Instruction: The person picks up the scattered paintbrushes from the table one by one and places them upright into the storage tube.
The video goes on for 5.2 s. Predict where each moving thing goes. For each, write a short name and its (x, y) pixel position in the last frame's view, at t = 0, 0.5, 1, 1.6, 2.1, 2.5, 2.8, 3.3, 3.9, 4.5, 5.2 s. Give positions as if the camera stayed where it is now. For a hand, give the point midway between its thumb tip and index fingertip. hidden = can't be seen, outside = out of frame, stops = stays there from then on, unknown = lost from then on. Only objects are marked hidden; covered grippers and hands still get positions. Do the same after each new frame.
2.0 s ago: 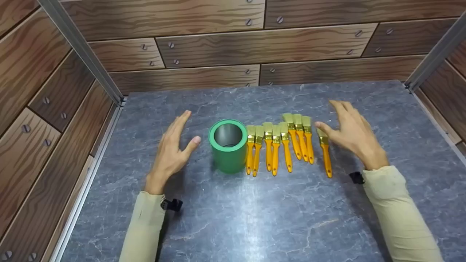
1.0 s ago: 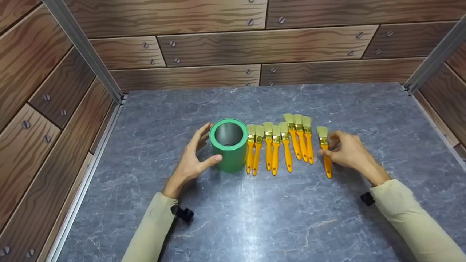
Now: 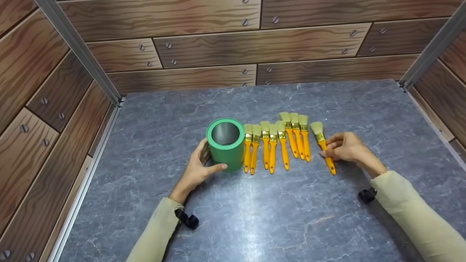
orange-handled paintbrush: (324, 148) (324, 141) (313, 124) (294, 111) (276, 104) (262, 102) (255, 102) (241, 104) (232, 115) (220, 134) (220, 134)
right hand: (327, 152) (326, 144) (317, 130) (299, 121) (282, 114) (268, 112) (261, 111) (249, 114) (239, 123) (237, 125) (250, 123)

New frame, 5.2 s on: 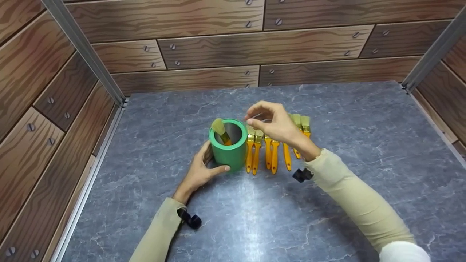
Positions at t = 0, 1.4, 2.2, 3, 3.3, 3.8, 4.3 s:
orange-handled paintbrush: (307, 133) (307, 133) (306, 139) (309, 137) (313, 129) (305, 114) (292, 104)
right hand: (253, 123) (304, 136) (312, 143) (314, 142) (316, 135) (310, 123) (296, 114)

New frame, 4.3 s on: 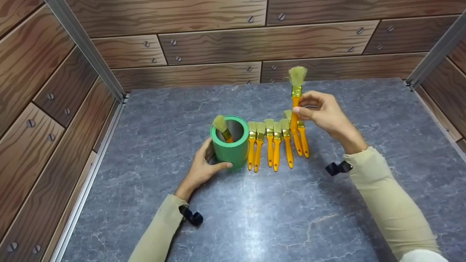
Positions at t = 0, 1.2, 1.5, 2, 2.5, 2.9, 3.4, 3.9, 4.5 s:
orange-handled paintbrush: (296, 101) (257, 95) (248, 97) (237, 104) (228, 128) stops
right hand: (298, 112) (262, 107) (255, 109) (245, 115) (242, 119) (249, 118) (263, 118) (281, 124) (297, 131)

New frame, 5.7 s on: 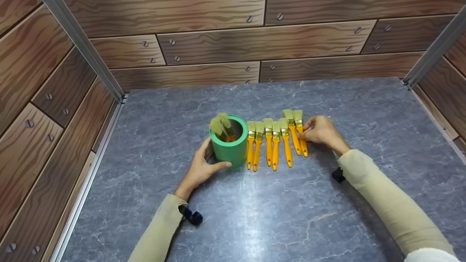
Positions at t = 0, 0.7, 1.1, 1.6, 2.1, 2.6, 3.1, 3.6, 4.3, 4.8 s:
orange-handled paintbrush: (301, 133) (303, 129) (300, 117) (286, 103) (267, 96) (252, 93) (244, 96) (231, 124) stops
right hand: (305, 137) (307, 133) (303, 123) (290, 114) (272, 106) (258, 104) (249, 106) (244, 110) (251, 113) (268, 119)

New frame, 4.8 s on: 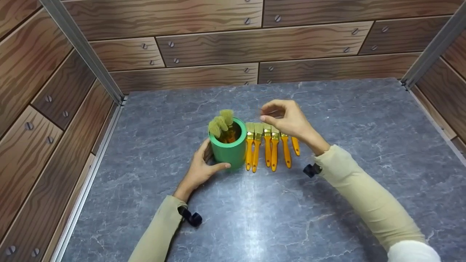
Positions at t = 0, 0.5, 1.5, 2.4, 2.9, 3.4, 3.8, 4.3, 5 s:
orange-handled paintbrush: (296, 144) (296, 144) (293, 133) (294, 132) (294, 122) (286, 111) (276, 105) (261, 101) (244, 100)
right hand: (266, 119) (283, 125) (296, 136) (299, 139) (298, 129) (291, 121) (281, 117) (268, 114) (250, 114)

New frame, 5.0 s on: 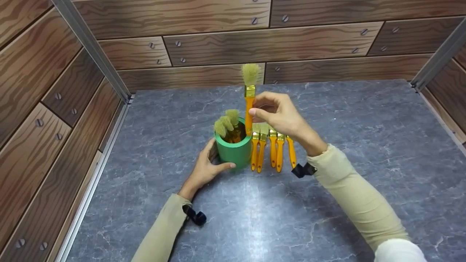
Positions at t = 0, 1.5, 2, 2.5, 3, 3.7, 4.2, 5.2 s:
orange-handled paintbrush: (250, 100) (224, 135) stops
orange-handled paintbrush: (291, 147) (291, 147) (291, 147) (291, 147) (291, 147) (293, 145) (293, 145) (290, 130)
right hand: (255, 115) (261, 122) (276, 129) (286, 136) (292, 146) (296, 150) (297, 150) (292, 140)

